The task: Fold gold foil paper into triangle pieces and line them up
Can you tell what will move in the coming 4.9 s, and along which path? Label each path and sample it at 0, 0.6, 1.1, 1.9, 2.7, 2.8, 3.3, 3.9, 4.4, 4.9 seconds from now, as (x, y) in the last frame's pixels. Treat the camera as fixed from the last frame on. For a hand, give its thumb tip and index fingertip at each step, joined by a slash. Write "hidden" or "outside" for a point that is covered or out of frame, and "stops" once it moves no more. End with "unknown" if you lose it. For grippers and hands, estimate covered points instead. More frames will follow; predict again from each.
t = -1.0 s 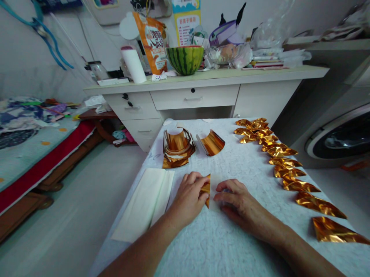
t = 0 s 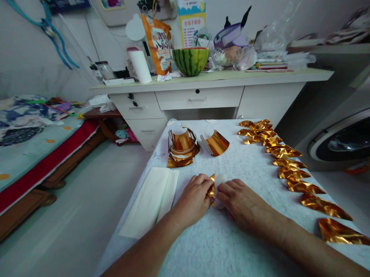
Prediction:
right hand: (224, 203)/(218, 204) (223, 198)/(221, 204) (240, 217)/(219, 204) (233, 211)/(220, 207) (234, 211)/(217, 202) (235, 214)/(217, 201) (230, 208)/(216, 204) (221, 199)/(219, 201) (218, 198)/(219, 199) (218, 197)/(219, 198)

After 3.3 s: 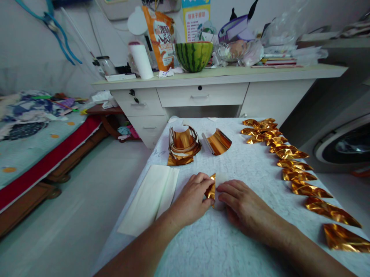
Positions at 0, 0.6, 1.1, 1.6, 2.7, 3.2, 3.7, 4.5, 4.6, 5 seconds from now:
left hand: (211, 200)/(218, 188) (211, 201)/(218, 186) (210, 198)/(218, 187) (210, 198)/(217, 186) (213, 204)/(217, 192) (214, 204)/(218, 193) (214, 206)/(218, 186) (211, 200)/(204, 185) (211, 201)/(205, 188) (211, 192)/(211, 187)
right hand: (231, 209)/(216, 205) (221, 199)/(220, 201) (218, 198)/(219, 199) (218, 197)/(220, 198) (219, 198)/(219, 199) (221, 198)/(219, 193) (229, 190)/(225, 179) (229, 180)/(223, 174) (230, 181)/(223, 176) (236, 175)/(230, 180)

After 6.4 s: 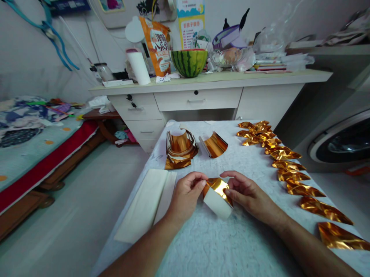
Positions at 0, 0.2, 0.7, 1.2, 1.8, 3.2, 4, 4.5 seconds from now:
left hand: (205, 181)/(207, 180) (204, 182)/(208, 182) (206, 185)/(212, 187) (209, 189)/(213, 187) (209, 192)/(217, 191) (216, 218)/(215, 205) (214, 208)/(217, 212) (214, 203)/(214, 208)
right hand: (225, 189)/(220, 178) (223, 194)/(218, 191) (224, 194)/(217, 188) (224, 196)/(222, 200) (232, 218)/(225, 211) (228, 210)/(223, 213) (229, 211)/(224, 215) (236, 209)/(226, 203)

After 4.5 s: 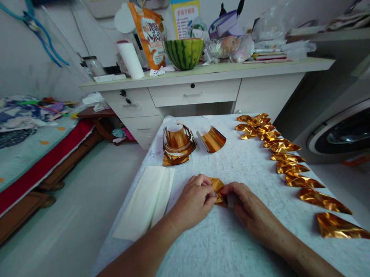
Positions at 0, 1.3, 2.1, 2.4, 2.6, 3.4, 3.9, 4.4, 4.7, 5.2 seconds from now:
left hand: (212, 198)/(213, 203) (211, 198)/(213, 202) (210, 197)/(213, 200) (209, 197)/(213, 198) (208, 199)/(214, 199) (203, 201)/(214, 199) (200, 200)/(212, 198) (197, 191)/(215, 184) (204, 189)/(213, 187) (208, 192)/(213, 195)
right hand: (235, 202)/(224, 197) (227, 201)/(223, 199) (222, 199)/(222, 199) (220, 198)/(220, 198) (220, 198)/(219, 198) (231, 203)/(219, 197) (229, 205)/(224, 203) (228, 202)/(221, 204) (232, 198)/(226, 199) (230, 204)/(221, 205)

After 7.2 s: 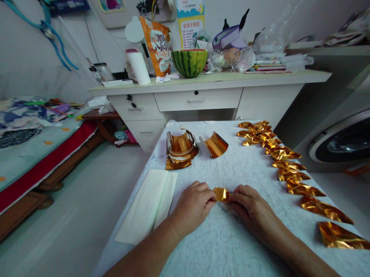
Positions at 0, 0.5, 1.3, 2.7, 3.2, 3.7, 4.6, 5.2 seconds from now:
left hand: (214, 201)/(216, 204) (215, 199)/(212, 202) (214, 198)/(208, 202) (214, 197)/(215, 198) (208, 195)/(213, 197) (208, 196)/(213, 197) (217, 201)/(213, 197) (210, 196)/(212, 195)
right hand: (232, 201)/(228, 206) (232, 199)/(230, 204) (232, 195)/(231, 200) (224, 196)/(227, 198) (216, 196)/(224, 195) (231, 197)/(228, 190) (225, 196)/(221, 197) (227, 197)/(221, 196)

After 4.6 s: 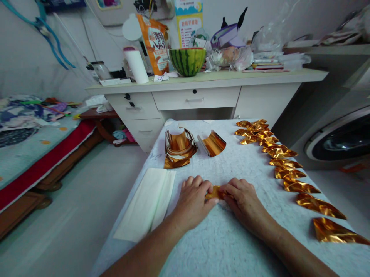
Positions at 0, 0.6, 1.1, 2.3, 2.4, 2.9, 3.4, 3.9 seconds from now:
left hand: (215, 199)/(211, 195) (208, 194)/(210, 192) (208, 193)/(213, 189) (214, 202)/(218, 192) (215, 203)/(219, 192) (211, 193)/(217, 191) (208, 192)/(216, 191) (208, 190)/(215, 191)
right hand: (223, 194)/(219, 195) (224, 194)/(219, 194) (221, 194)/(219, 192) (230, 200)/(223, 192) (231, 198)/(223, 193) (231, 194)/(224, 192) (231, 190)/(226, 192) (232, 190)/(229, 194)

